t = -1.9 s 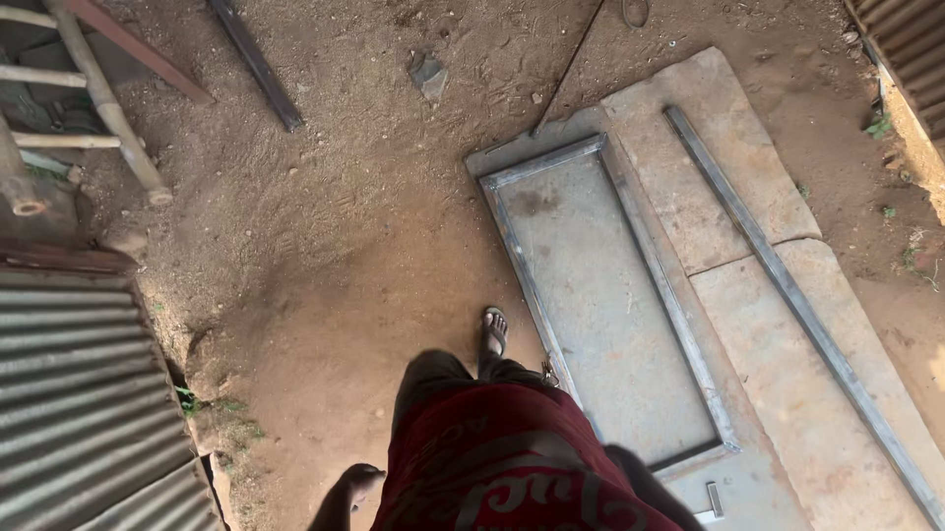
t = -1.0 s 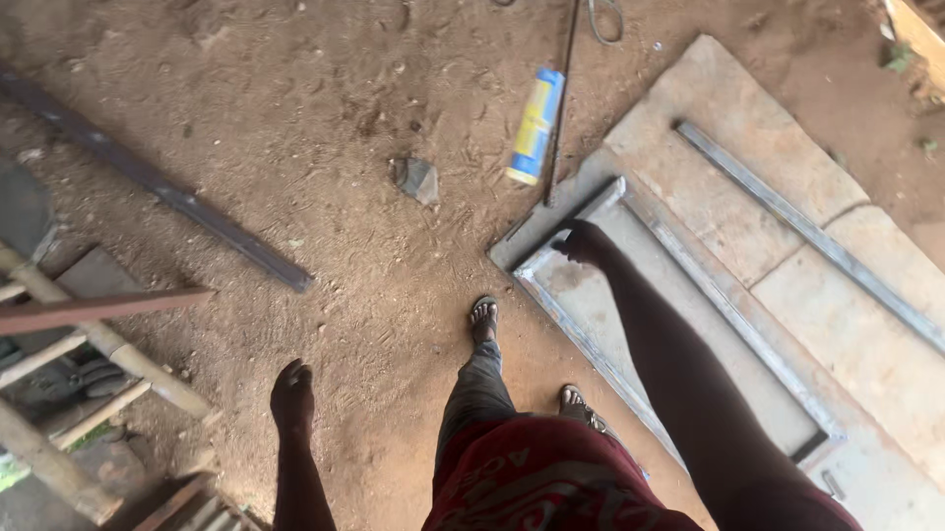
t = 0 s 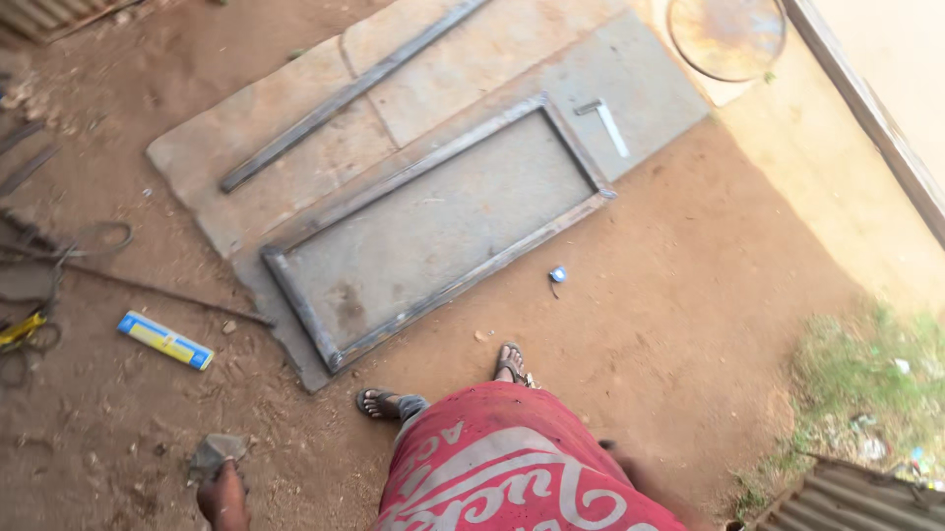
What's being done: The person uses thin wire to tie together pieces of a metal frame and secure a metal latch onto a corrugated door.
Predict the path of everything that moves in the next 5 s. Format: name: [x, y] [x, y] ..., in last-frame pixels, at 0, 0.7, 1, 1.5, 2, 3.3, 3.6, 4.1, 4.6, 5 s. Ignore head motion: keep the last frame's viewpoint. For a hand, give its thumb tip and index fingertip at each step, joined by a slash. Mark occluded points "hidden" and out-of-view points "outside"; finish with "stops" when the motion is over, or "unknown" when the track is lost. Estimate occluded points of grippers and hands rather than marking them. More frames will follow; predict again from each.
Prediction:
bundle of long square steel tubes: [871, 114] [871, 114] [871, 114] [871, 114] [871, 114] [871, 114] [871, 114] [871, 114] outside outside
left hand: [230, 451]/[237, 464] [460, 289]/[446, 290] [567, 213]/[550, 218] [863, 101]/[853, 100] [841, 96]/[818, 98] outside outside outside outside outside
right hand: [600, 446]/[597, 447] [710, 421]/[704, 420] [759, 409]/[750, 413] [862, 303]/[851, 312] outside outside outside outside outside outside

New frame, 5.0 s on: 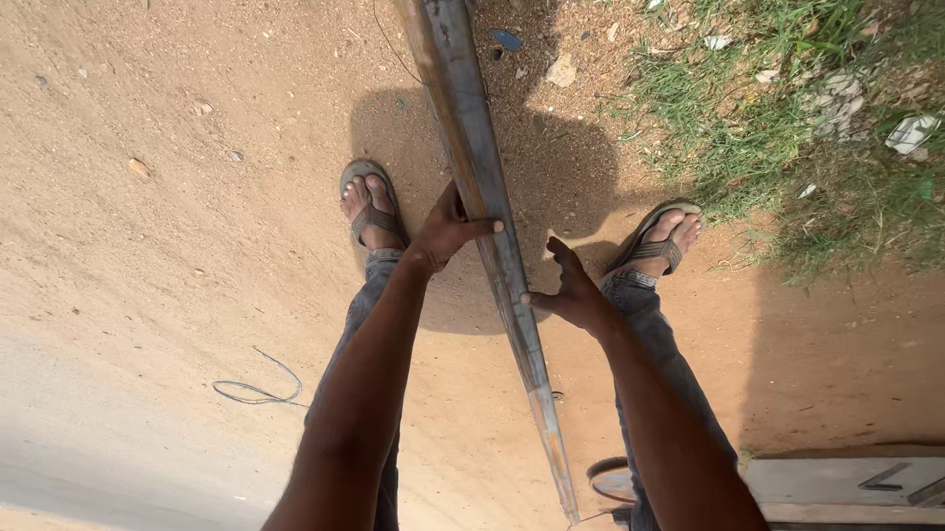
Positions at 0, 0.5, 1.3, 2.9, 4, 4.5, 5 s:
bundle of long square steel tubes: [499, 251] [525, 236] [558, 448] stops
thin binding wire: [387, 37] [432, 75] [496, 129] hidden outside outside outside
left hand: [496, 219]/[477, 175] [461, 136]/[433, 97] unknown
right hand: [523, 301]/[543, 242] [497, 245]/[533, 216] [509, 96]/[499, 96] [443, 169]/[433, 178] unknown

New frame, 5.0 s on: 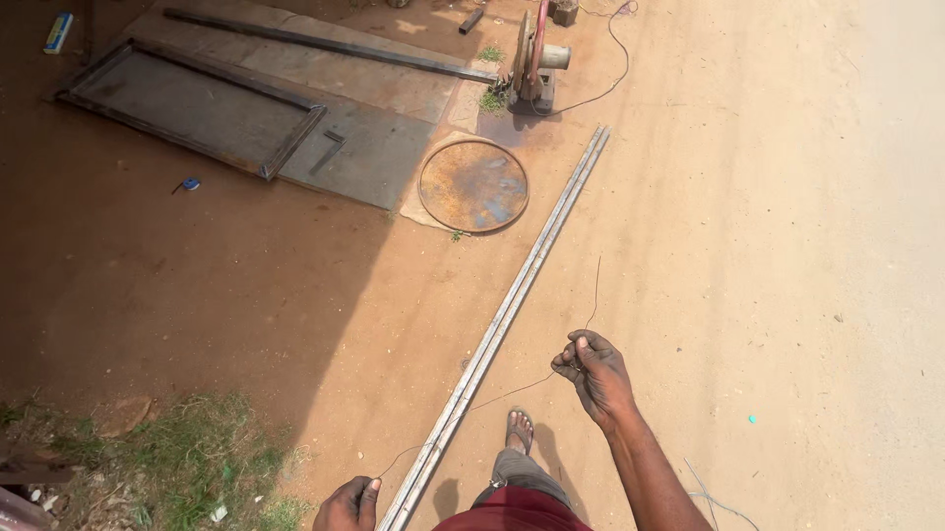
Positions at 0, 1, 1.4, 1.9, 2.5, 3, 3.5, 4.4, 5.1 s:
bundle of long square steel tubes: [502, 322] [502, 322] [502, 322] [502, 322] [502, 322] [502, 322] [592, 147] [596, 138] [593, 134]
thin binding wire: [509, 392] [733, 224] [718, 124] [627, 25] [593, 118] [583, 133] stops
left hand: [371, 480]/[370, 483] [590, 234]/[582, 230] [668, 140]/[664, 145] [631, 24]/[626, 33] [594, 120]/[593, 121] [587, 136]/[584, 135] stops
right hand: [581, 338]/[571, 336] [788, 196]/[788, 196] [775, 78]/[767, 83] [718, 97]/[713, 107] [632, 153]/[632, 152] [578, 192]/[577, 195] [572, 188]/[571, 191] [568, 176]/[567, 178] [562, 190]/[561, 194]

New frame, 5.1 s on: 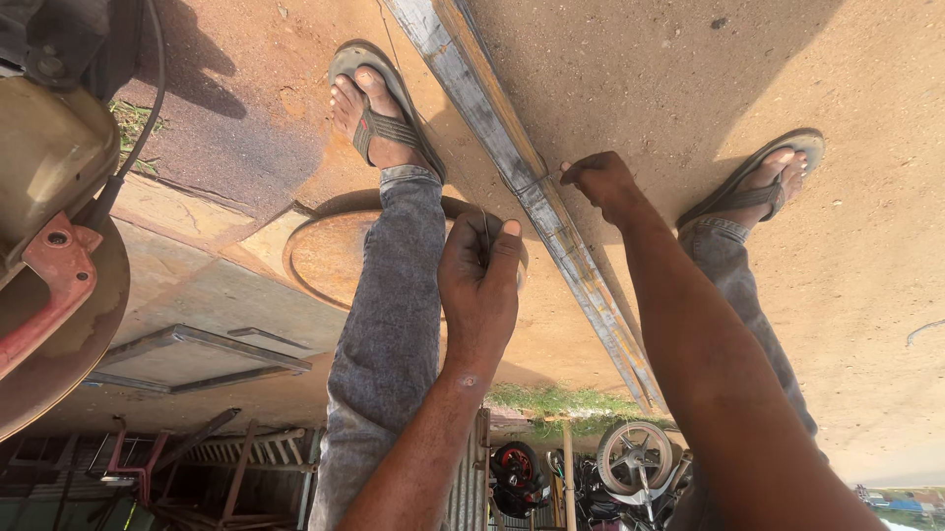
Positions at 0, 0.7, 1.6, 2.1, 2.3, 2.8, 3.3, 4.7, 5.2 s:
bundle of long square steel tubes: [534, 192] [534, 192] [534, 192] [534, 192] [534, 192] [534, 192] [524, 187] [538, 205] [598, 267]
thin binding wire: [484, 224] [485, 222] [466, 218] [470, 216] [472, 218] [479, 218] [476, 214] [463, 222] [412, 241]
thin binding wire: [546, 177] [543, 175] [545, 175] [531, 181] [543, 164] [557, 171] [561, 144] [556, 168] [561, 353]
left hand: [514, 225]/[508, 244] [513, 227]/[508, 244] [491, 219]/[490, 233] [497, 214]/[493, 232] [498, 216]/[495, 236] [505, 226]/[502, 244] [503, 217]/[500, 231] [488, 228]/[488, 240] [430, 226]/[436, 246]
right hand: [559, 174]/[566, 178] [558, 147]/[566, 153] [571, 139]/[590, 151] [533, 209]/[542, 224] [553, 153]/[567, 166] [588, 153]/[581, 173] [540, 164]/[549, 153] [490, 223]/[493, 229] [534, 503]/[570, 518]

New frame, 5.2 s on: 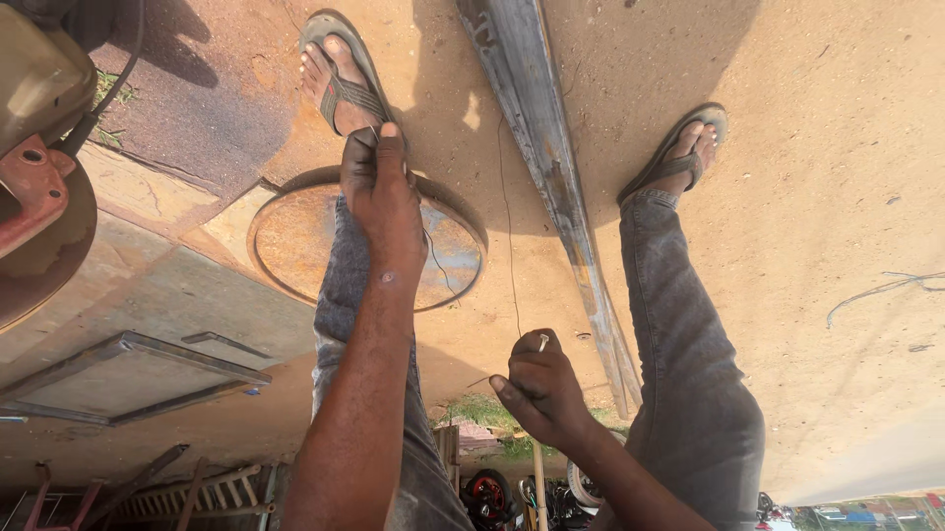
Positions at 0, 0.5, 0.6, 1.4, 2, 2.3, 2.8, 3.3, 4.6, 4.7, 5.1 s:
thin binding wire: [376, 140] outside outside hidden hidden hidden hidden hidden hidden hidden hidden
thin binding wire: [511, 251] outside hidden hidden hidden hidden hidden hidden hidden hidden hidden
left hand: [393, 126]/[398, 146] outside outside unknown
right hand: [492, 385]/[525, 397] outside unknown

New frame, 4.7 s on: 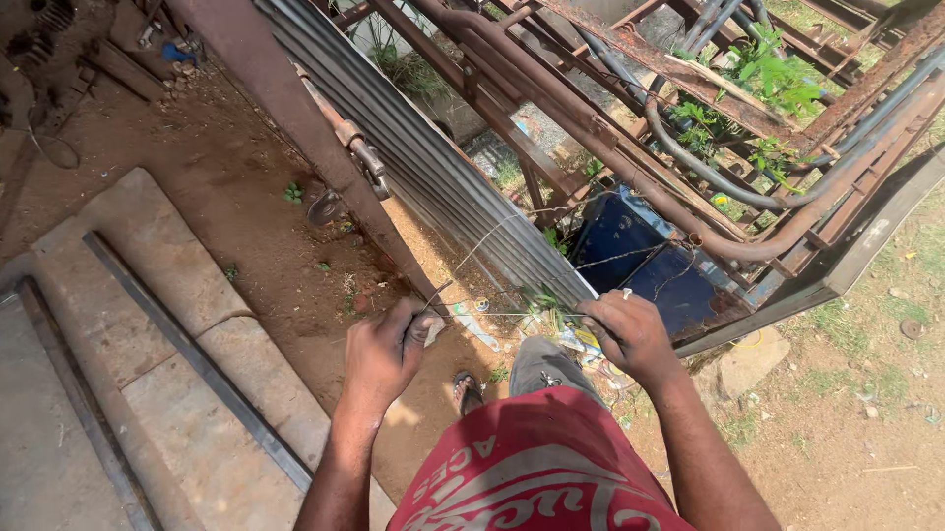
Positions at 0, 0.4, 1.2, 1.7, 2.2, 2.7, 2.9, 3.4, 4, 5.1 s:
thin binding wire: [455, 273] [376, 324] [397, 296] [369, 330] [393, 288] [447, 257] [491, 252] [528, 201] [496, 227] [635, 256]
thin binding wire: [517, 313] [563, 260] [461, 320] [457, 283] [503, 251] [553, 241] [578, 236] [633, 224] [678, 232] [674, 238]
left hand: [432, 320]/[424, 314] [374, 353]/[365, 348] [378, 322]/[370, 318] [353, 352]/[346, 344] [368, 323]/[368, 308] [449, 275]/[439, 237] [471, 252]/[476, 230] [485, 217]/[490, 200] [613, 276]/[658, 241] [602, 257]/[605, 249]
right hand: [585, 319]/[578, 304] [628, 245]/[622, 235] [758, 302]/[779, 292] [782, 303]/[775, 304] [782, 225]/[771, 226] [853, 245]/[847, 241] [778, 216]/[781, 205] [672, 237]/[657, 244] [647, 289]/[638, 272] [750, 238]/[739, 235]

